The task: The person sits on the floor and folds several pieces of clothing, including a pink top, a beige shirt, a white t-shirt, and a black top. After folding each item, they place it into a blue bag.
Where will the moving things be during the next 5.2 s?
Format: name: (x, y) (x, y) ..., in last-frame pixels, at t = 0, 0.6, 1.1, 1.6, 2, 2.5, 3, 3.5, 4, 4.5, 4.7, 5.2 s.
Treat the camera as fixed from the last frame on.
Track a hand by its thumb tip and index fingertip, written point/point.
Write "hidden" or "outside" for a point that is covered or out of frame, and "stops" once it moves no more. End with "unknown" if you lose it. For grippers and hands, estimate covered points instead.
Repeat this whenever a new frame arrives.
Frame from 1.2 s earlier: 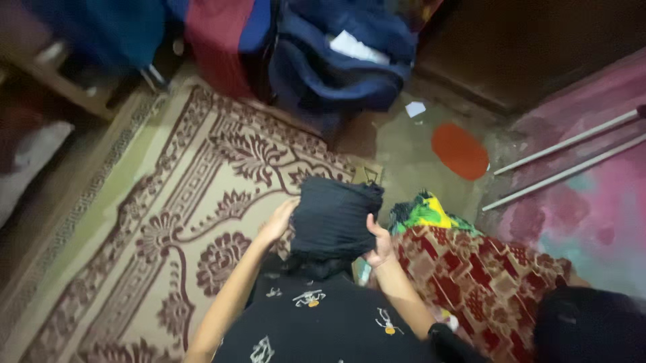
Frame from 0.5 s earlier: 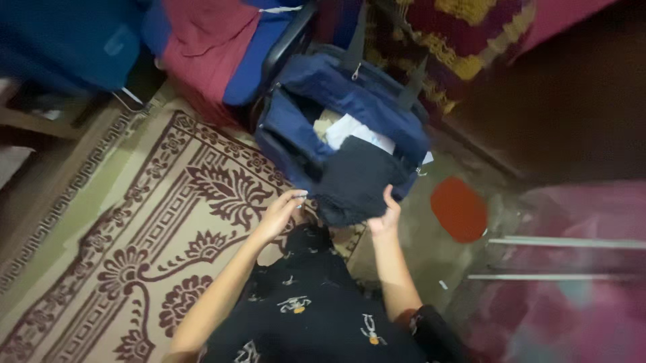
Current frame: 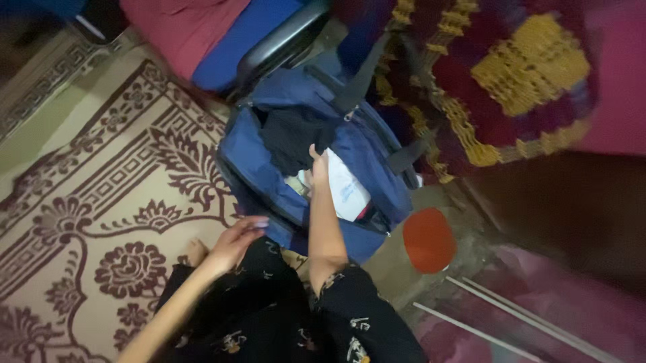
folded black top: (294, 138) (278, 134) (281, 135) hidden hidden hidden hidden hidden hidden hidden hidden hidden
left hand: (257, 232)/(265, 220) (277, 196)/(283, 186) (239, 211)/(241, 197) (97, 271)/(76, 254) outside outside outside outside outside outside outside outside
right hand: (310, 143)/(311, 135) (273, 159)/(279, 123) (287, 169)/(280, 150) (74, 288)/(34, 273) outside outside outside outside outside outside outside outside

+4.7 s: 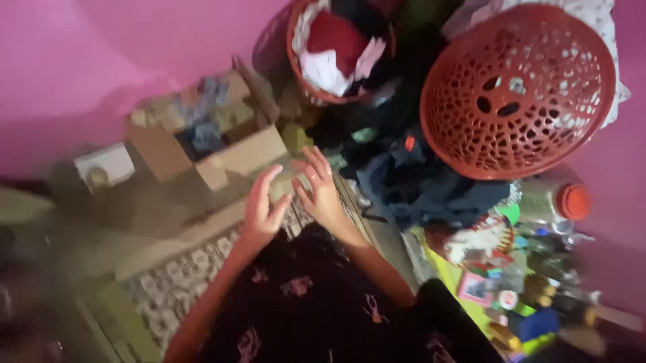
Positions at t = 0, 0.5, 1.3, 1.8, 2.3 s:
dark red garment: (334, 39) (334, 39) (334, 38) (331, 36) (242, 4)
left hand: (289, 196)/(276, 169) (270, 106)/(265, 81) (278, 99)/(273, 87) (279, 122)/(272, 110) (208, 100)/(192, 93)
right hand: (296, 182)/(296, 163) (302, 96)/(303, 82) (335, 24)/(333, 30) (332, 7)/(332, 10) (260, 27)/(259, 15)

